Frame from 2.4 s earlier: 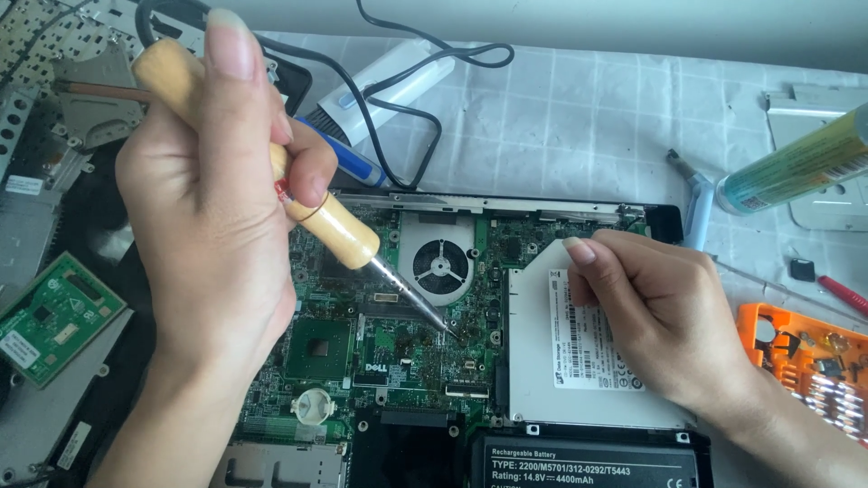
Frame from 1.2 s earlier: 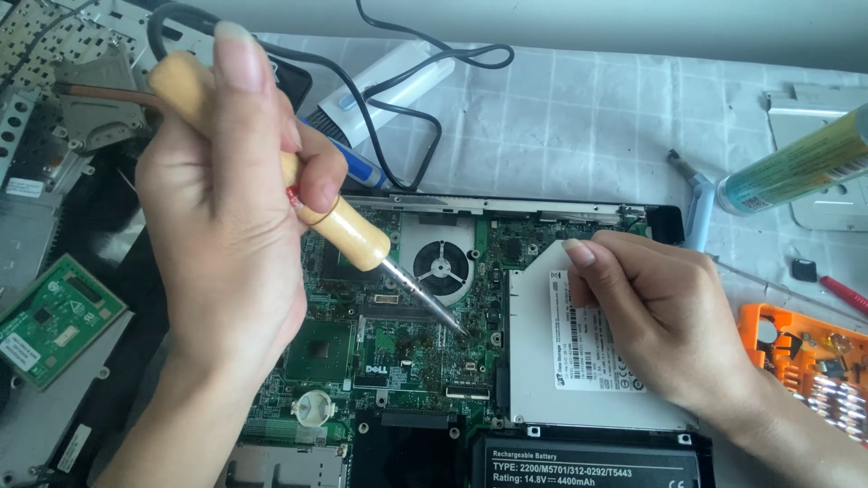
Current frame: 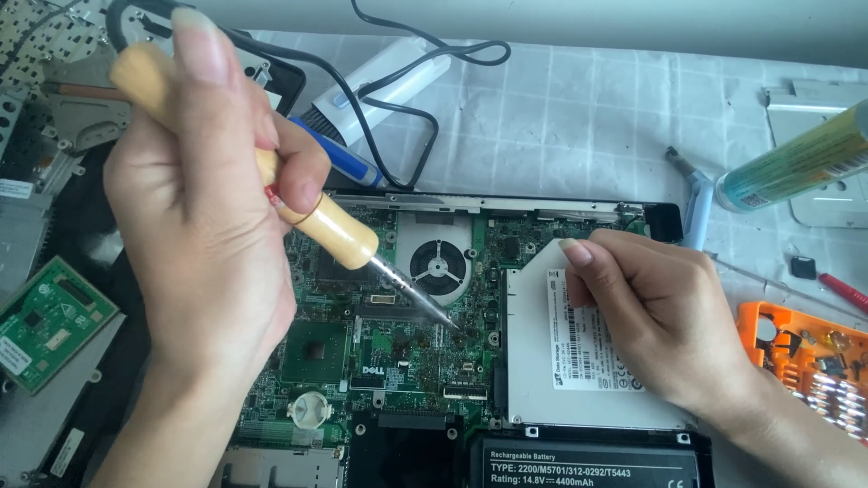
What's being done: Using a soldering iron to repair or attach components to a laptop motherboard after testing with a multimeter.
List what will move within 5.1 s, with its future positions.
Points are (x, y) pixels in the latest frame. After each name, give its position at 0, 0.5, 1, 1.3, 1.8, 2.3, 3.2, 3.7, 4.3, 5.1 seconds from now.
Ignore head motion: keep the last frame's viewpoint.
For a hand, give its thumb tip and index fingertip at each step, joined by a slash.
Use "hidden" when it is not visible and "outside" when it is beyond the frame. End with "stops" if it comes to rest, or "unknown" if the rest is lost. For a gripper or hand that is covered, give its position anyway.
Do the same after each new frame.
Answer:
wooden-handled soldering iron: (312, 214) (321, 222) (314, 236) (285, 235) (275, 244) (275, 243) (296, 244) (277, 243) (284, 262) (292, 254)
blue-handled screwdriver: (328, 149) (328, 149) (328, 149) (328, 149) (325, 169) (375, 119) (590, 268) (583, 273) (583, 284) (577, 282)
left hand: (199, 47)/(254, 170) (219, 55)/(269, 168) (218, 72)/(277, 178) (150, 46)/(232, 164) (163, 65)/(246, 176) (134, 58)/(229, 174) (175, 68)/(262, 185) (143, 79)/(239, 181) (169, 108)/(243, 196) (185, 100)/(248, 184)
right hand: (578, 248)/(589, 310) (571, 247)/(580, 307) (540, 239)/(557, 293) (357, 174)/(382, 178) (343, 168)/(363, 165) (429, 124)/(461, 138) (659, 195)/(608, 241) (660, 197)/(616, 237) (665, 204)/(624, 232) (658, 202)/(619, 245)

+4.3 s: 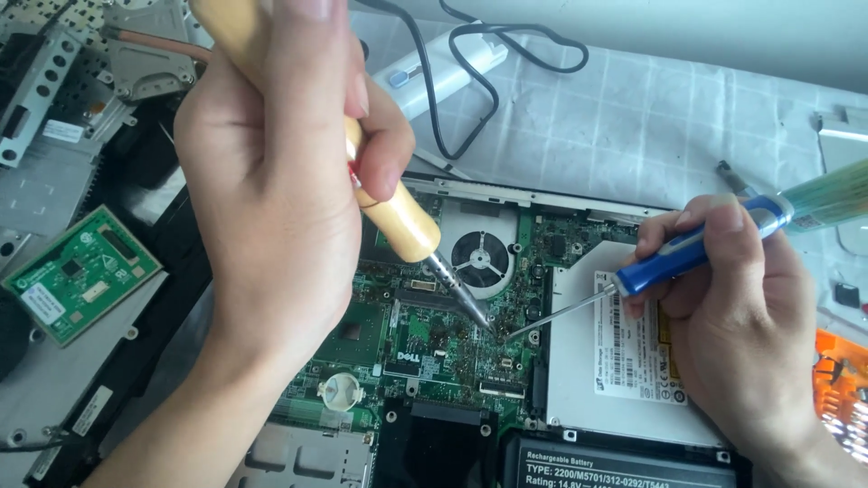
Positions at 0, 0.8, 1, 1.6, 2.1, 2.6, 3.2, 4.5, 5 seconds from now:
left hand: (315, 6)/(340, 130) (322, 6)/(342, 120) (312, 3)/(342, 120) (325, 6)/(343, 129) (312, 7)/(344, 125) (309, 3)/(339, 132) outside/(334, 125) (306, 3)/(342, 129) outside/(331, 125)
right hand: (729, 202)/(677, 231) (722, 200)/(670, 243) (724, 200)/(673, 237) (719, 204)/(670, 237) (719, 202)/(678, 233) (720, 201)/(658, 253) (718, 198)/(643, 251) (722, 198)/(642, 250) (710, 203)/(637, 251)

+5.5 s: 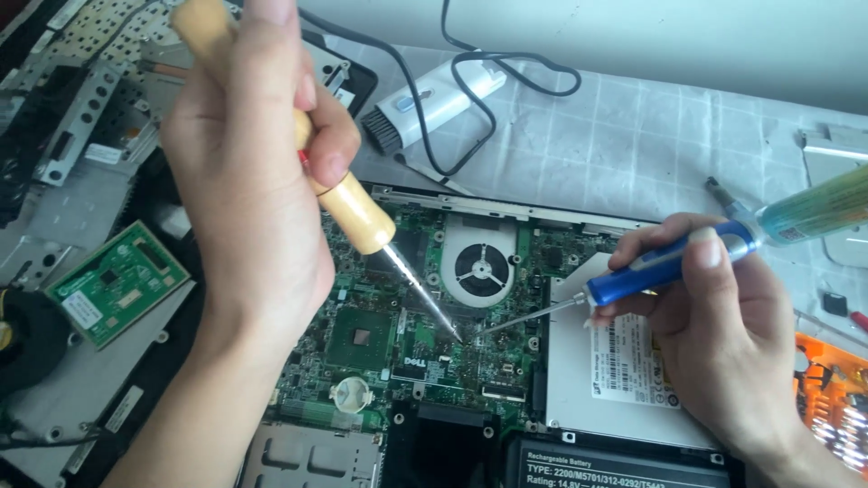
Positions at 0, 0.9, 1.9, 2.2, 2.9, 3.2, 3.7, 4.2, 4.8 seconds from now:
wooden-handled soldering iron: (334, 192) (349, 201) (350, 204) (347, 206) (342, 196) (347, 199) (350, 199) (357, 199) (359, 204)
blue-handled screwdriver: (625, 282) (629, 316) (617, 310) (616, 310) (623, 305) (619, 308) (616, 304) (616, 303) (625, 307)
left hand: (270, 19)/(291, 119) (306, 30)/(325, 140) (310, 22)/(323, 137) (301, 25)/(319, 135) (298, 9)/(318, 117) (301, 14)/(320, 124) (299, 12)/(323, 133) (306, 18)/(327, 134) (316, 23)/(329, 136)
right hand: (702, 242)/(650, 244) (712, 303)/(675, 281) (686, 296)/(656, 278) (690, 295)/(655, 275) (694, 287)/(654, 267) (686, 290)/(650, 273) (682, 285)/(645, 269) (673, 278)/(644, 269) (691, 282)/(654, 276)

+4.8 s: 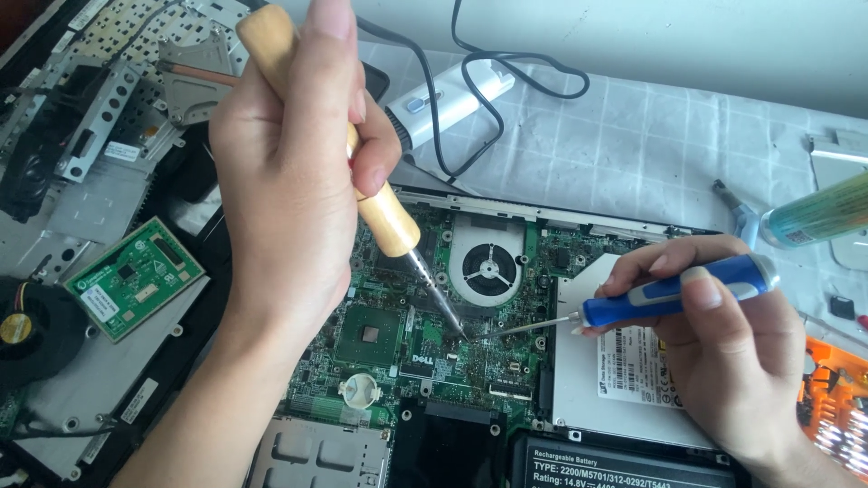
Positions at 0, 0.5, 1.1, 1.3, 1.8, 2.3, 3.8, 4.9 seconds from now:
wooden-handled soldering iron: (373, 198) (371, 204) (382, 212) (381, 212) (383, 213) (385, 221) (385, 210) (345, 190)
blue-handled screwdriver: (631, 305) (624, 321) (621, 324) (621, 323) (620, 323) (621, 325) (636, 312) (638, 311)
left hand: (337, 23)/(345, 132) (356, 43)/(338, 136) (379, 58)/(365, 152) (382, 54)/(367, 153) (385, 56)/(366, 155) (385, 64)/(370, 161) (374, 49)/(365, 149) (297, 1)/(311, 115)
right hand: (696, 281)/(660, 275) (689, 294)/(652, 288) (680, 294)/(643, 290) (680, 291)/(648, 289) (679, 293)/(648, 289) (672, 294)/(645, 288) (702, 273)/(665, 280) (697, 273)/(657, 278)

